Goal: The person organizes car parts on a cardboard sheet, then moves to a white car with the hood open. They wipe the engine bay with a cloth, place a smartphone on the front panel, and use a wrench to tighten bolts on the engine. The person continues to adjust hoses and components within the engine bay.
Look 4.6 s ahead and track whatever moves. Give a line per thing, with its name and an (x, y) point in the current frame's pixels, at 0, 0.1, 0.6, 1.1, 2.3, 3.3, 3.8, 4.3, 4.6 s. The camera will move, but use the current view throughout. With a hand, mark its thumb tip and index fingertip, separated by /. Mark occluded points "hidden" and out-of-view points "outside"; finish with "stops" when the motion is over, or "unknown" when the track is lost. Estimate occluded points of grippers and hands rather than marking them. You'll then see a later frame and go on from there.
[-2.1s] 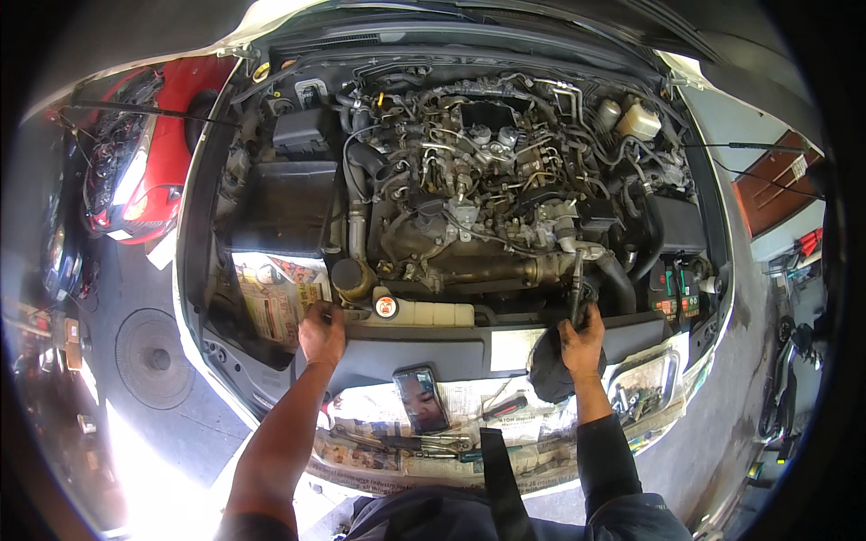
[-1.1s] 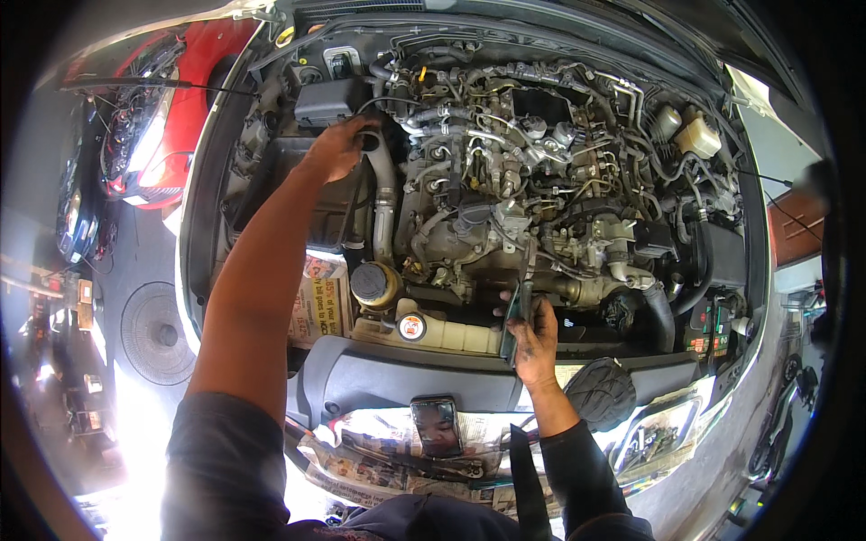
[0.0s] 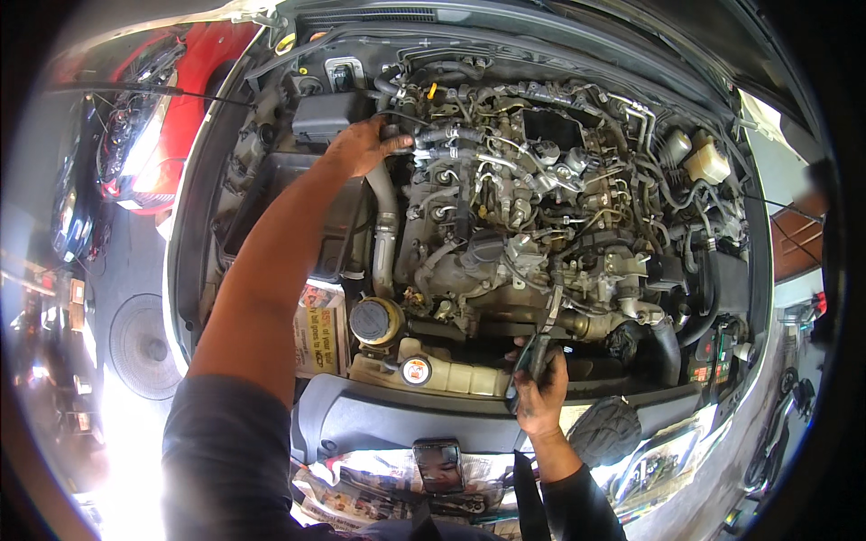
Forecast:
green-handled pliers: (537, 345) (540, 344) (539, 346) (543, 346) (526, 333) (379, 281) hidden hidden hidden
black rubber elbow hose: (388, 137) (380, 122) (337, 126) (360, 110) (371, 144) (371, 144) (371, 144) hidden hidden
left hand: (413, 140)/(384, 127) (405, 124)/(374, 126) (349, 111)/(320, 133) (373, 113)/(346, 112) (447, 290)/(437, 265) (370, 294)/(387, 281) (366, 202)/(377, 184) (382, 188)/(389, 155) (383, 188)/(393, 148)
right hand: (515, 372)/(529, 343) (516, 375)/(530, 344) (516, 379)/(531, 351) (516, 382)/(533, 352) (512, 358)/(520, 336) (517, 349)/(538, 332) (512, 359)/(529, 357) (510, 362)/(526, 364) (509, 363)/(525, 364)

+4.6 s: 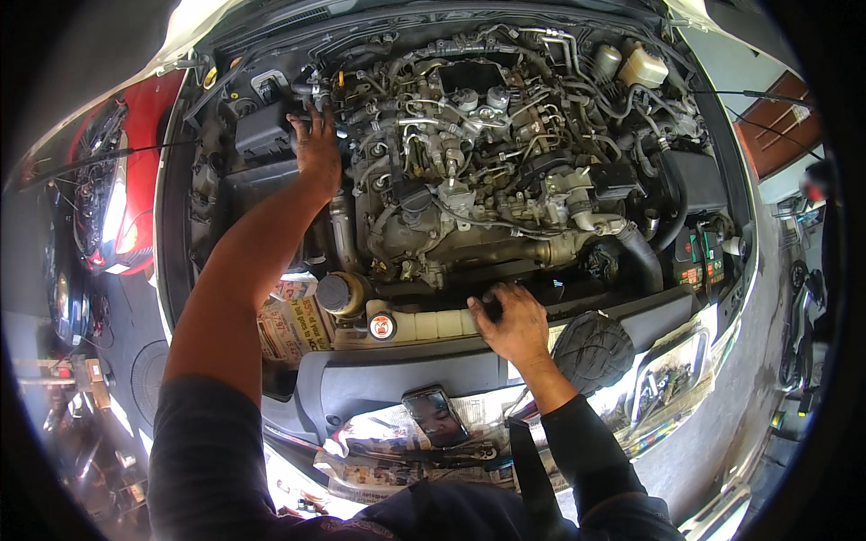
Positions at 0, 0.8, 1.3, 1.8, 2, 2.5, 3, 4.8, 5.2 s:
left hand: (324, 176)/(323, 139) (332, 175)/(327, 135) (327, 166)/(335, 108) (330, 164)/(327, 109) (331, 167)/(328, 111) (335, 178)/(329, 119) (348, 185)/(329, 132) (306, 173)/(327, 113) (317, 181)/(331, 99)
right hand: (473, 302)/(492, 301) (478, 306)/(490, 305) (478, 308)/(488, 301) (478, 309)/(488, 300) (477, 310)/(486, 303) (475, 310)/(486, 308) (469, 304)/(478, 297) (333, 109)/(306, 121) (340, 139)/(326, 138)

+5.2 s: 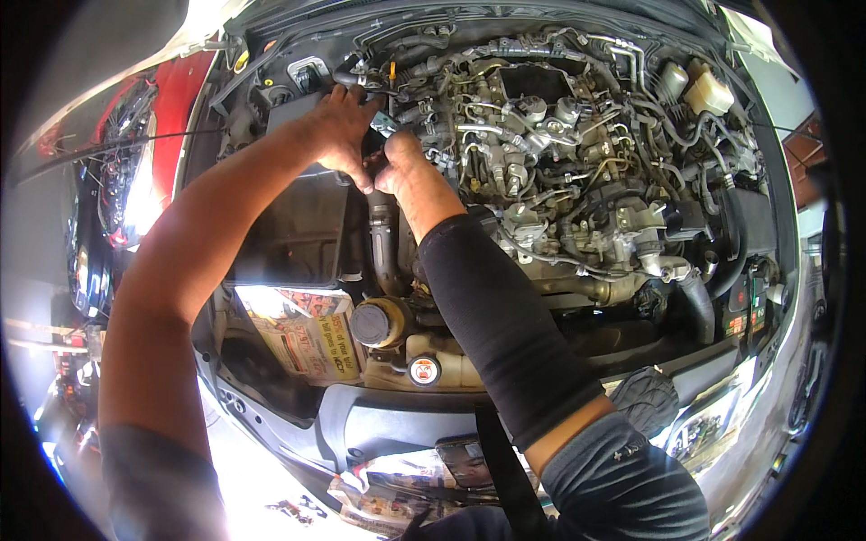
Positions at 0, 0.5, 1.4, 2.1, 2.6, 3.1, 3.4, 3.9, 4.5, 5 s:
left hand: (358, 189)/(379, 93) (378, 95)/(374, 86) (354, 73)/(371, 74) (359, 45)/(382, 46) (362, 36)/(391, 49) (360, 45)/(385, 52) (359, 58)/(367, 55) (341, 128)/(336, 116) (373, 69)/(377, 53) (393, 50)/(395, 41)
right hand: (386, 139)/(370, 137) (390, 142)/(377, 140) (378, 172)/(368, 87) (362, 129)/(352, 60) (349, 118)/(350, 66) (347, 122)/(342, 65) (347, 135)/(332, 76) (362, 180)/(343, 134) (362, 132)/(343, 113) (364, 113)/(360, 56)

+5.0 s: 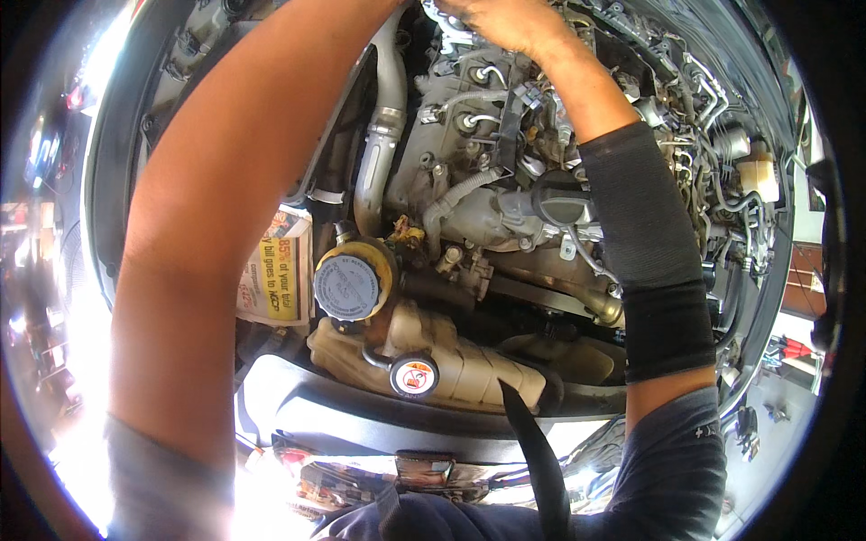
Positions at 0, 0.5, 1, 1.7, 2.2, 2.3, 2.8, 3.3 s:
green-handled pliers: hidden hidden hidden hidden hidden hidden (442, 67) (457, 57)
left hand: outside outside outside outside outside outside outside/(467, 10) (448, 54)/(458, 58)
right hand: outside outside (399, 31)/outside (413, 78)/(391, 25) (419, 0)/outside (406, 45)/outside (407, 59)/outside outside

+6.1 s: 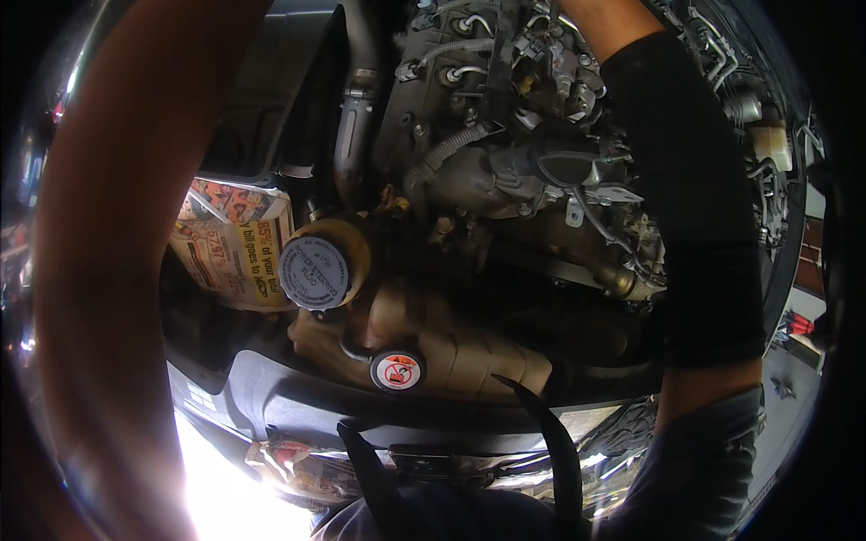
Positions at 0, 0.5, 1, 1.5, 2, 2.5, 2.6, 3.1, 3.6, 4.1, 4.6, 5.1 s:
green-handled pliers: hidden hidden hidden outside (333, 117) (345, 113) stops
left hand: outside outside outside (402, 67)/(413, 42) (383, 183)/(353, 188) (384, 161)/(352, 172) (382, 159)/(351, 171) (380, 158)/(348, 169) (382, 160)/(352, 174) (380, 162)/(352, 174) (381, 157)/(346, 167) (378, 156)/(344, 165)
right hand: outside outside (378, 19)/outside (421, 31)/outside outside outside outside outside outside outside outside outside

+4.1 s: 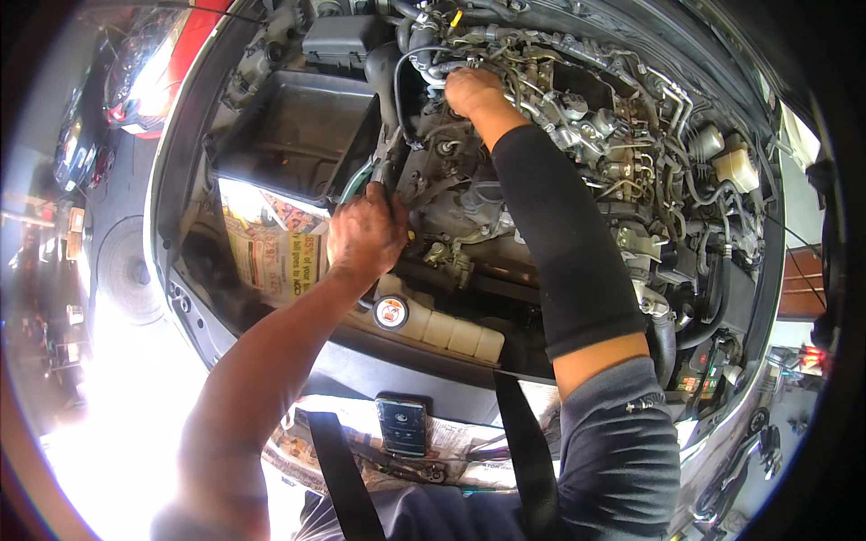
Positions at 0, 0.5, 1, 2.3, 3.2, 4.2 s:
left hand: (395, 198)/(377, 205) (396, 195)/(374, 201) (394, 194)/(373, 199) (380, 196)/(364, 196) stops
right hand: (456, 89)/(459, 88) (447, 84)/(464, 86) (456, 88)/(463, 86) (437, 95)/(447, 89) (444, 80)/(454, 78) (412, 110)/(425, 101)

